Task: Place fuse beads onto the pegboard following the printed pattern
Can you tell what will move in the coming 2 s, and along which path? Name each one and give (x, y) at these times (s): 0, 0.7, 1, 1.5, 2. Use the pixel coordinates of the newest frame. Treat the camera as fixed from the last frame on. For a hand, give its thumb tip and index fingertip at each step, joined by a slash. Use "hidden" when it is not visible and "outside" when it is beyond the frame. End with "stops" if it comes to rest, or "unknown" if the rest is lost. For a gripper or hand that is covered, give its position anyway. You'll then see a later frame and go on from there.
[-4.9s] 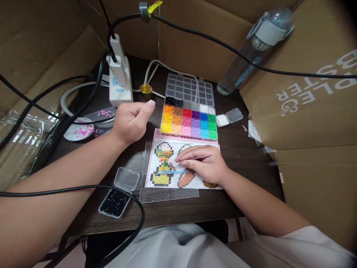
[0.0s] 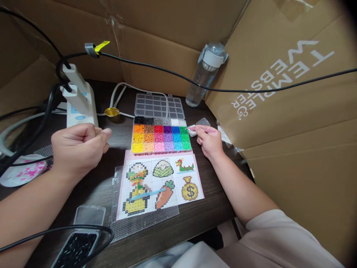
pink tweezers: (201, 130) (200, 131) (202, 133) (182, 157) (167, 178)
left hand: (114, 137)/(85, 149) (101, 125)/(85, 149) (53, 128)/(82, 156) (64, 126)/(87, 153) (76, 129)/(92, 154)
right hand: (196, 127)/(193, 128) (196, 128)/(193, 129) (194, 129)/(194, 131) (171, 159)/(168, 159) (155, 187)/(149, 186)

